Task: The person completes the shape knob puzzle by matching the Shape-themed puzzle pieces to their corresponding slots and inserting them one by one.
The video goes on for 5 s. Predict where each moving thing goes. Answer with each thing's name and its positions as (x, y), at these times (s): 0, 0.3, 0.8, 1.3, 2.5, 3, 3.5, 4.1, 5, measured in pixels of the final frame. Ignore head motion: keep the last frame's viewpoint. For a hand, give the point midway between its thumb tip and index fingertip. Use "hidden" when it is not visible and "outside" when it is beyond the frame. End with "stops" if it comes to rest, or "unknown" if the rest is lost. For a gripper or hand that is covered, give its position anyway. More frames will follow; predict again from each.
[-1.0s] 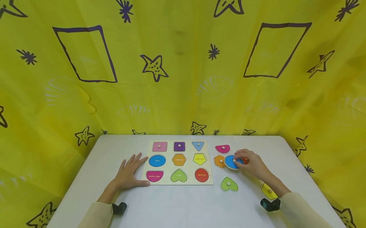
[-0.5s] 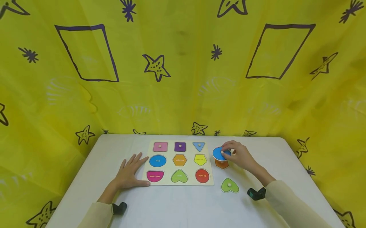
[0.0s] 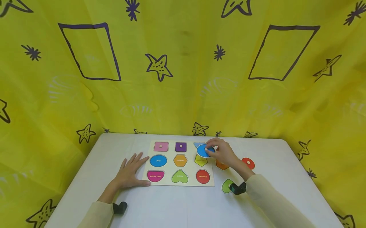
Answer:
blue oval puzzle piece: (206, 151) (196, 151) (184, 153) (170, 154) (158, 160) stops
right hand: (209, 151) (199, 151) (185, 153) (172, 153) (160, 160) (160, 160) (160, 160) (165, 157) (199, 154)

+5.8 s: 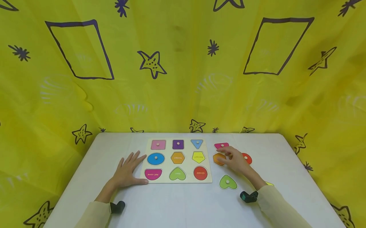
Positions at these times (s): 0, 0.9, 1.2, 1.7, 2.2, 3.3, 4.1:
orange hexagon puzzle piece: (220, 159) (219, 159) (220, 159) (219, 160) (218, 157) (191, 151) (178, 157)
right hand: (220, 155) (222, 160) (222, 160) (222, 160) (221, 158) (192, 152) (181, 157)

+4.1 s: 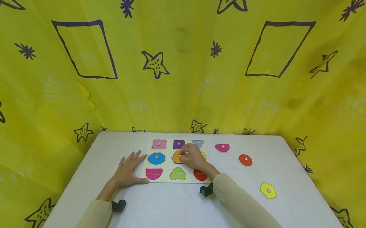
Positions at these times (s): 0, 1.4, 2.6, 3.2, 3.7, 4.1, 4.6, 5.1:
right hand: (182, 157) (181, 159) (185, 156) (204, 156) (222, 160) (240, 167) (259, 174) (268, 183)

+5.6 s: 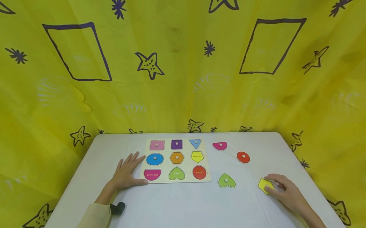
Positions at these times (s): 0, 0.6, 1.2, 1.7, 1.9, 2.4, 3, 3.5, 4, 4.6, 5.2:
yellow pentagon puzzle piece: (266, 186) (266, 186) (266, 186) (266, 186) (266, 185) (264, 175) (251, 162) (240, 154) (227, 151) (212, 150) (203, 150)
right hand: (267, 184) (268, 188) (268, 188) (269, 188) (269, 186) (267, 175) (255, 162) (243, 154) (230, 151) (215, 149) (207, 150)

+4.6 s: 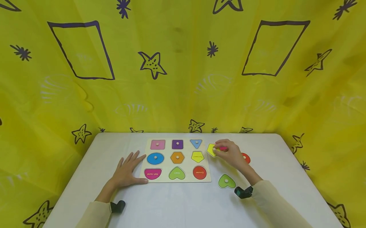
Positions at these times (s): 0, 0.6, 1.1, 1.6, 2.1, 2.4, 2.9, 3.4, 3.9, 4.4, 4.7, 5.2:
yellow pentagon puzzle piece: (213, 150) (204, 151) (199, 154) stops
right hand: (216, 150) (208, 151) (202, 153) (201, 156) (200, 157) (200, 157) (200, 157) (200, 157) (200, 157) (204, 151) (211, 148) (219, 148)

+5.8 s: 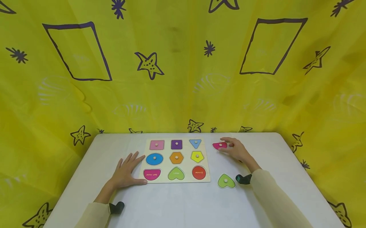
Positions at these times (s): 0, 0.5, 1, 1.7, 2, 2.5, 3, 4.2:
magenta semicircle puzzle piece: (220, 146) (220, 146) (220, 146) (220, 147) (220, 146) (215, 144) (203, 143) (172, 150)
right hand: (222, 145) (222, 146) (223, 145) (223, 145) (224, 146) (219, 144) (206, 143) (175, 150)

